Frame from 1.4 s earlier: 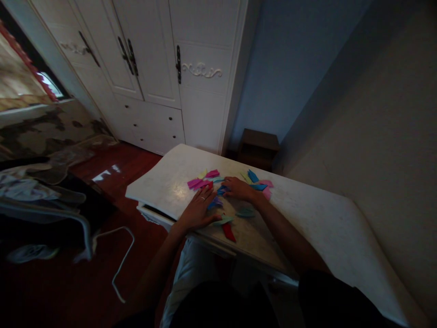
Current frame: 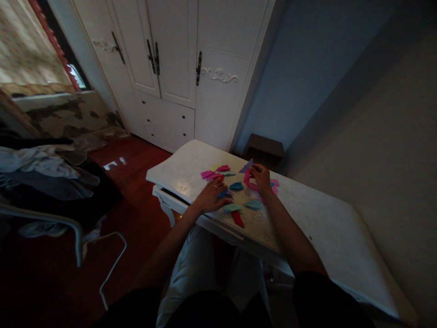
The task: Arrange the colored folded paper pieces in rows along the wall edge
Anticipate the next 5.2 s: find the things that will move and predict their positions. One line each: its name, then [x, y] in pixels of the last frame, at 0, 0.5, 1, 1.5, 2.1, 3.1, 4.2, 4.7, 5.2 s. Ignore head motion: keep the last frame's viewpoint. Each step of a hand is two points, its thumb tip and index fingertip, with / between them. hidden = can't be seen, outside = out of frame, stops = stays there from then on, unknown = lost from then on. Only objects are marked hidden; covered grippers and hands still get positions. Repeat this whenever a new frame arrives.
blue folded paper boat: hidden [261, 183] [264, 183] [265, 182] [245, 173] [249, 169] stops
small red folded paper boat: hidden hidden [265, 193] [266, 193] [244, 181] stops
left hand: [231, 203]/[229, 188] [230, 201]/[228, 188] [231, 205]/[230, 189] [228, 195]/[225, 185] [228, 196]/[226, 185] [229, 198]/[227, 188] [229, 203]/[229, 187] [229, 193]/[227, 179] [226, 172]/[226, 165]
right hand: [250, 167]/[249, 166] [256, 170]/[258, 168] [279, 184]/[279, 182] [271, 191]/[268, 185] [242, 187]/[241, 179] [264, 197]/[262, 188] [263, 205]/[255, 198] [246, 192]/[243, 186] [231, 175]/[230, 170]

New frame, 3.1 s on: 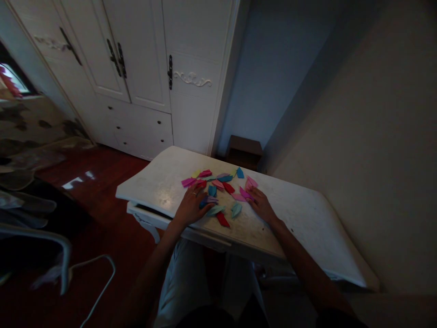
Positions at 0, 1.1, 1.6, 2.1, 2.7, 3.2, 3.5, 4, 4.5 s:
blue folded paper boat: [225, 179] [225, 179] [225, 179] [225, 179] [218, 168] [217, 176] stops
red folded paper boat: [223, 220] [223, 220] [223, 220] [223, 220] [223, 220] [223, 220] [223, 220] [218, 220] [207, 213]
mint folded paper boat: [214, 210] [214, 210] [214, 210] [214, 210] [214, 210] [214, 210] [214, 210] [213, 208] [204, 203]
purple folded paper boat: [212, 200] [214, 200] [212, 198] [211, 199] [211, 199] [211, 199] [211, 199] [206, 196] [202, 194]
magenta folded paper boat: [205, 173] [205, 173] [205, 173] [204, 170] [196, 166] stops
left hand: [212, 205]/[210, 195] [214, 210]/[212, 193] [212, 200]/[209, 185] [208, 178]/[208, 171] [195, 171]/[194, 162] [191, 170]/[190, 170] [214, 186]/[210, 176] [215, 206]/[209, 184] [204, 198]/[198, 181]
right hand: [247, 198]/[244, 189] [247, 206]/[239, 201] [230, 196]/[227, 190] [213, 180]/[212, 175] [217, 172]/[214, 166] [228, 178]/[223, 174] [248, 186]/[244, 183] [252, 191]/[249, 183] [240, 184]/[237, 177]

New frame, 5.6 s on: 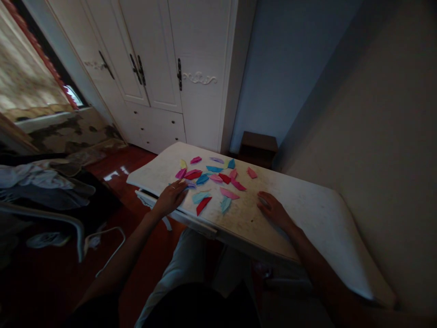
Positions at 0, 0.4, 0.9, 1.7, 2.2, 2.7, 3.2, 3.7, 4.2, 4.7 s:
left hand: [186, 193]/[189, 186] [187, 182]/[191, 175] [191, 172]/[198, 166] [199, 183]/[204, 177] [243, 232]/[230, 233] [254, 218]/[243, 221] [252, 217]/[241, 221] [252, 216]/[240, 220] [249, 216]/[239, 219] [248, 216]/[239, 219]
right hand: [258, 204]/[255, 195] [259, 207]/[255, 200] [259, 207]/[255, 201] [259, 206]/[255, 201] [263, 204]/[259, 201] [284, 214]/[279, 212] [275, 215]/[272, 213] [273, 215]/[271, 213] [258, 193]/[260, 184] [247, 176]/[253, 168]

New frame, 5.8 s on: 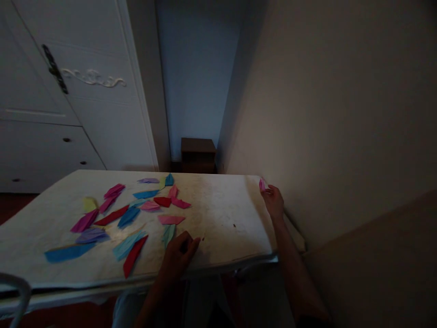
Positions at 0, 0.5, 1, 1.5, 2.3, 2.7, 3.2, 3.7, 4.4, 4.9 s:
pink folded paper boat: [264, 185] [259, 179] [258, 178] [225, 178] [233, 184] [253, 177] [254, 180] [254, 182] [256, 178] [256, 182]
right hand: [261, 189]/[266, 185] [259, 183]/[260, 182] [257, 180]/[258, 179] [241, 179]/[240, 174] [230, 187]/[231, 181] [252, 177]/[252, 177] [254, 186]/[252, 179] [253, 186]/[251, 181] [249, 185]/[254, 178] [234, 192]/[230, 188]

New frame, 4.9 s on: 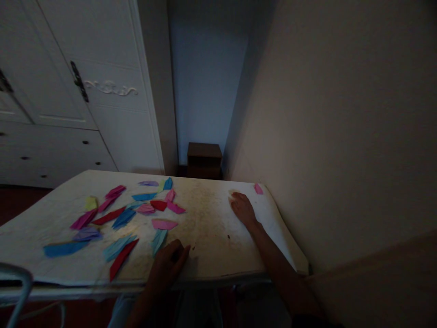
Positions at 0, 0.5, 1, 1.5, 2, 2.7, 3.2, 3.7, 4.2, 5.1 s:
light pink folded paper boat: [145, 209] [145, 209] [145, 209] [145, 209] [145, 209] [145, 209] [148, 210] [142, 210] [151, 215] [205, 223]
purple folded paper boat: [88, 234] [88, 234] [88, 234] [95, 234] [84, 228] hidden hidden hidden [98, 236] [98, 236]
left hand: [189, 247]/[179, 259] [177, 248]/[166, 265] [91, 252]/[87, 257] [88, 238]/[100, 233] [67, 239]/[77, 231] [92, 234]/[98, 231] [143, 216]/[148, 208] [142, 216]/[144, 215] [149, 221]/[148, 209] [211, 230]/[206, 227]
right hand: [232, 200]/[229, 195] [209, 220]/[204, 220] [203, 234]/[199, 233] [198, 238]/[195, 234] [198, 237]/[197, 233] [199, 236]/[198, 231] [199, 236]/[197, 233] [200, 237]/[196, 235] [201, 239]/[196, 239] [205, 237]/[198, 231]

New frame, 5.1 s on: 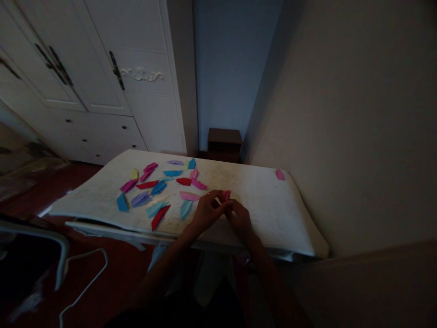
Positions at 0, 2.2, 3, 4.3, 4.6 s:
light pink folded paper boat: [225, 197] [275, 173] [276, 172] hidden [271, 171]
left hand: [230, 203]/[226, 200] [274, 170]/[270, 172] [276, 177]/[279, 177] [277, 179]/[280, 173] [271, 178]/[272, 175]
right hand: [225, 207]/[219, 203] [260, 207]/[253, 205] stops

